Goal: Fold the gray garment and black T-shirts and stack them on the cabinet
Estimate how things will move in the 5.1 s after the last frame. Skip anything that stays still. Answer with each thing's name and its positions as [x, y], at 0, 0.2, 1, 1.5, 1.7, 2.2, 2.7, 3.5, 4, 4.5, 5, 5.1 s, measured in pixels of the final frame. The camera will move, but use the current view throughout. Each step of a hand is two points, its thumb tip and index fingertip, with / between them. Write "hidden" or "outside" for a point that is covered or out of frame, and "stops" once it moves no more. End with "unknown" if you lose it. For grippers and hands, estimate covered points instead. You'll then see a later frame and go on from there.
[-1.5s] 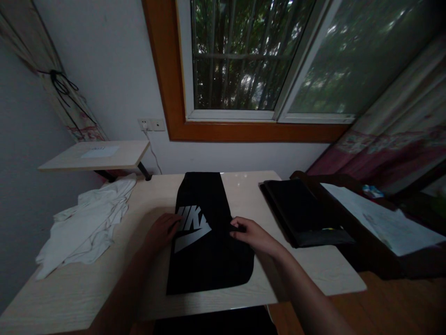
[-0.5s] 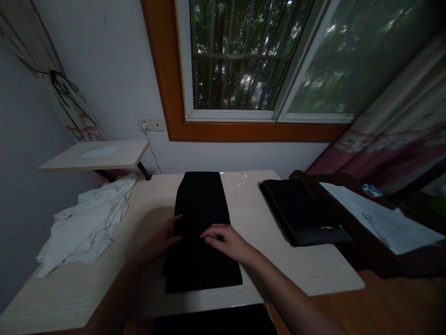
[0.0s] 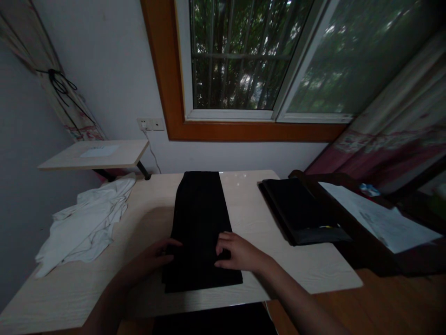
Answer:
left hand: [173, 257]/[181, 245] [174, 270]/[177, 271] [179, 208]/[175, 199] [181, 202]/[176, 191] [181, 212]/[180, 199] [176, 257]/[177, 260] [174, 267]/[174, 270] [184, 192]/[182, 196] [179, 195]/[178, 190] [191, 194]/[195, 185] [193, 194]/[192, 184] [192, 195]/[190, 184]
right hand: [218, 268]/[218, 257] [217, 281]/[214, 263] [218, 231]/[221, 236] [218, 234]/[220, 236] [218, 233]/[221, 236] [219, 229]/[216, 229] [223, 243]/[219, 228] [223, 250]/[220, 232] [224, 248]/[221, 234] [226, 245]/[220, 236] [229, 242]/[221, 236] [230, 240]/[221, 236]

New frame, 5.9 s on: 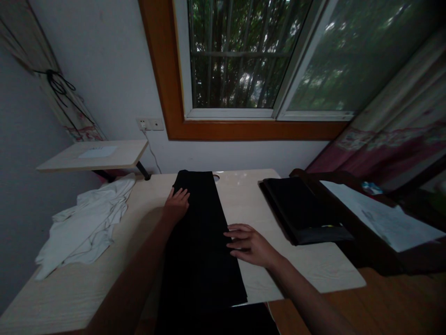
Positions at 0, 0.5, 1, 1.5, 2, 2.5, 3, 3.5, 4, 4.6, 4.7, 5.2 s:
left hand: [187, 201]/[192, 195] [213, 239]/[216, 221] [199, 278]/[214, 264] [180, 234]/[184, 221] [179, 236]/[185, 221] [179, 237]/[185, 222] [179, 237]/[185, 223] [179, 238]/[185, 226] [199, 209]/[202, 200] [189, 206]/[187, 194] [185, 209]/[184, 197] [173, 216]/[178, 209]
right hand: [232, 254]/[226, 247] [235, 244]/[228, 241] [235, 242]/[227, 240] [205, 236]/[199, 219] [207, 247]/[204, 229] [219, 236]/[217, 219] [195, 205]/[198, 193] [215, 202]/[215, 191] [216, 210]/[212, 199] [215, 214]/[215, 200] [216, 215]/[216, 201] [222, 213]/[218, 204]

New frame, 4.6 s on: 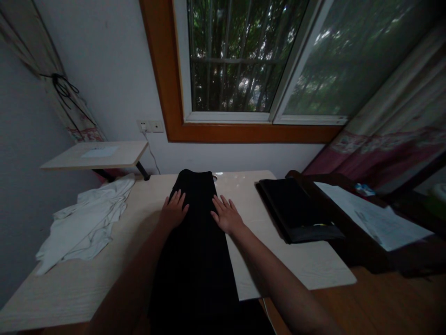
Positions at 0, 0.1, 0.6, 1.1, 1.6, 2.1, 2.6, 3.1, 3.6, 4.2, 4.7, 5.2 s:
black T-shirt with white logo: [196, 243] [195, 243] [194, 243] [194, 244] [194, 244] [195, 245] [194, 244] [194, 243] [194, 242] [195, 238] [194, 235] [196, 228]
left hand: [187, 205]/[186, 194] [183, 208]/[182, 197] [172, 215]/[176, 208] [161, 215]/[172, 209] [163, 214]/[171, 213] [161, 216]/[170, 217] [162, 219]/[170, 218] [165, 223]/[173, 214] [163, 226]/[175, 222] [160, 227]/[173, 221] [161, 225]/[172, 221] [168, 225]/[173, 227]
right hand: [212, 213]/[212, 200] [213, 214]/[213, 201] [219, 212]/[215, 204] [225, 211]/[216, 205] [223, 210]/[217, 208] [224, 211]/[218, 209] [222, 211]/[217, 209] [223, 220]/[215, 215] [224, 223]/[212, 223] [221, 219]/[214, 220] [221, 219]/[215, 218] [224, 218]/[218, 219]

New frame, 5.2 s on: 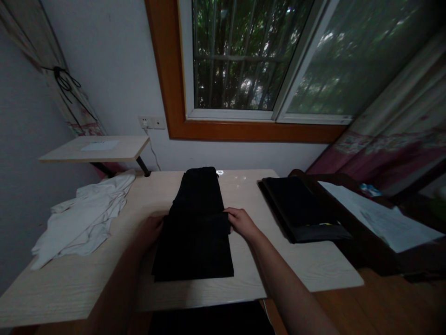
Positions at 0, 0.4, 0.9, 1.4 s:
left hand: [168, 221]/[173, 224] [166, 225]/[176, 216] [168, 227]/[179, 219] [164, 236]/[180, 230]
right hand: [226, 216]/[220, 217] [223, 217]/[216, 210] [222, 218]/[216, 218] [229, 229]/[220, 217]

